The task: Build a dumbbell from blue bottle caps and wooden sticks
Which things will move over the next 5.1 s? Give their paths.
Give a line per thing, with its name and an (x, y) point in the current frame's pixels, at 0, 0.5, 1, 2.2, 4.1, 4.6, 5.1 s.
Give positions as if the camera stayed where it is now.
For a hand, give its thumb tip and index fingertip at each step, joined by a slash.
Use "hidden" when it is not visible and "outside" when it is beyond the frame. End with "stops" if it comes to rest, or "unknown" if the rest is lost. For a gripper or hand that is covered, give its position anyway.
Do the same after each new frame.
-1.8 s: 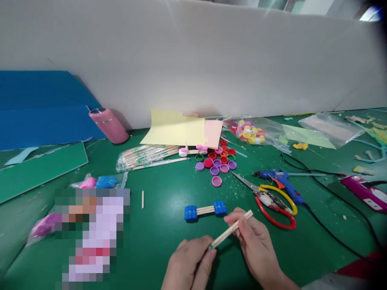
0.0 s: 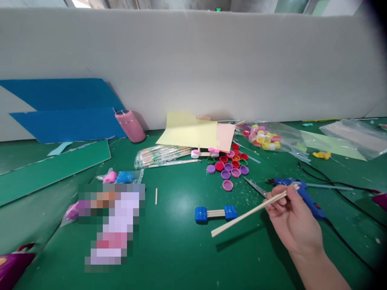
wooden chopstick: (249, 213) (226, 220) (210, 211) (173, 194) (184, 197) (187, 198) (182, 193)
wooden chopstick: (250, 215) (227, 221) (211, 212) (206, 233) (168, 252) stops
right hand: (289, 186)/(279, 194) (249, 190)/(235, 198) (214, 210)/(208, 209) (211, 246)/(201, 239) unknown

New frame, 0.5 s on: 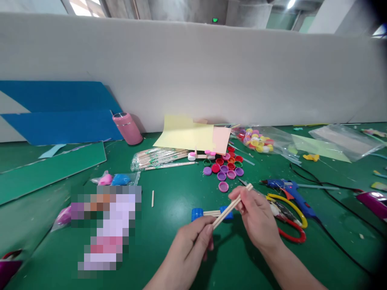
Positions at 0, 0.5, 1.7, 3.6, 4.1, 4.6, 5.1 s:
wooden chopstick: (221, 217) (205, 210) (169, 194) (180, 198) (183, 199) (178, 194) (191, 203)
wooden chopstick: (222, 219) (207, 211) (201, 231) (164, 254) stops
left hand: (211, 227)/(219, 230) (201, 222)/(208, 222) (168, 202)/(170, 196) (179, 202)/(181, 199) (180, 204)/(182, 199) (175, 203)/(177, 195) (183, 214)/(188, 202)
right hand: (242, 189)/(229, 197) (210, 209)/(204, 208) (206, 243)/(196, 237) unknown

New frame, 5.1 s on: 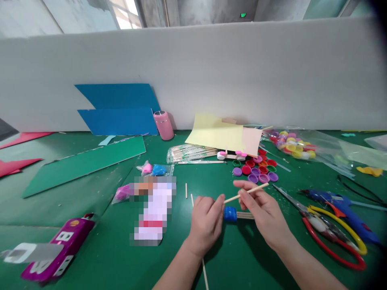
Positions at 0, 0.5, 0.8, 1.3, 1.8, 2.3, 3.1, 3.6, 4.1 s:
wooden chopstick: (231, 199) (258, 187) (262, 194) (254, 196) (254, 198) (276, 202) (293, 205) (291, 210) (278, 207)
left hand: (220, 207)/(225, 197) (220, 205)/(225, 199) (220, 201)/(223, 204) (216, 195)/(222, 206) (215, 192)/(228, 202) (230, 204)/(235, 207) (240, 206)/(246, 212) (231, 209)/(235, 214) (231, 208)/(236, 215)
right hand: (242, 192)/(235, 186) (272, 178)/(263, 181) (280, 188)/(272, 190) (299, 188)/(289, 189) (296, 190)/(288, 191) (280, 199)/(270, 196) (268, 205)/(266, 219) (261, 210)/(254, 207) (261, 206)/(254, 205)

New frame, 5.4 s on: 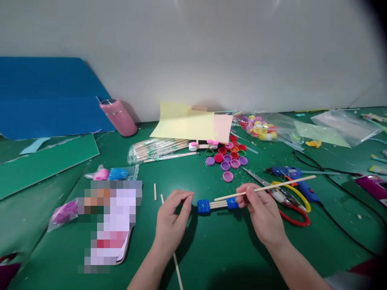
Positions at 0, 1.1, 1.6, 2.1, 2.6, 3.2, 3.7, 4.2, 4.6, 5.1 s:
wooden chopstick: (264, 188) (266, 192) (265, 192) (266, 192) (266, 191) (267, 191) (264, 190) (251, 180) (236, 173) (236, 180)
wooden chopstick: (172, 244) (172, 244) (172, 244) (172, 244) (173, 245) (162, 230) (169, 234) (180, 232) stops
right hand: (248, 189)/(238, 192) (248, 192)/(240, 194) (247, 193)/(240, 194) (250, 192)/(242, 193) (250, 191)/(242, 193) (249, 191)/(242, 193) (247, 191)/(240, 194) (231, 191)/(227, 200) (221, 189)/(221, 200) (217, 196)/(214, 201)

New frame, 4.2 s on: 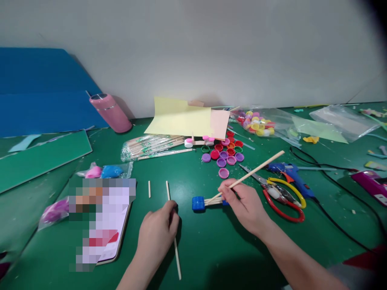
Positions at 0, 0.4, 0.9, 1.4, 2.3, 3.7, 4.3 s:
wooden chopstick: (245, 177) (230, 170) (230, 177) (229, 178) (229, 178) (227, 178) (224, 179)
left hand: (174, 212)/(177, 209) (197, 210)/(195, 195) (209, 214)/(208, 194) (208, 210)/(210, 199) (208, 209)/(210, 202) (206, 203)/(214, 199) (207, 201)/(214, 202)
right hand: (224, 189)/(221, 198) (214, 186)/(215, 198) (210, 194)/(207, 199) (209, 195)/(206, 200) (208, 197)/(205, 202) (207, 197)/(203, 200) (206, 198)/(203, 200)

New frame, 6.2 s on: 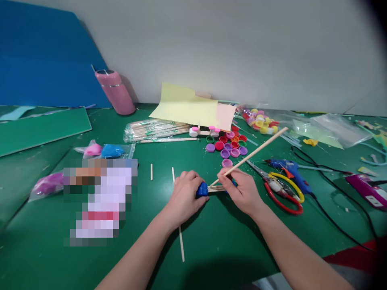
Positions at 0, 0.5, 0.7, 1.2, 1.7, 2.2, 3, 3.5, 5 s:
wooden chopstick: (247, 158) (257, 153) (259, 160) (257, 163) (256, 161) (251, 159) (252, 159) (257, 171) (186, 141)
left hand: (208, 198)/(207, 187) (213, 194)/(209, 188) (210, 192)/(206, 185) (208, 189)/(205, 182) (208, 190)/(204, 182) (209, 191)/(206, 183) (203, 195)/(202, 188) (215, 185)/(221, 190) (187, 164)/(194, 163)
right hand: (222, 177)/(219, 181) (232, 170)/(228, 172) (230, 174)/(227, 175) (230, 173)/(226, 177) (229, 171)/(225, 176) (228, 171)/(225, 173) (231, 170)/(227, 172) (219, 184)/(215, 184) (283, 195)/(281, 181)

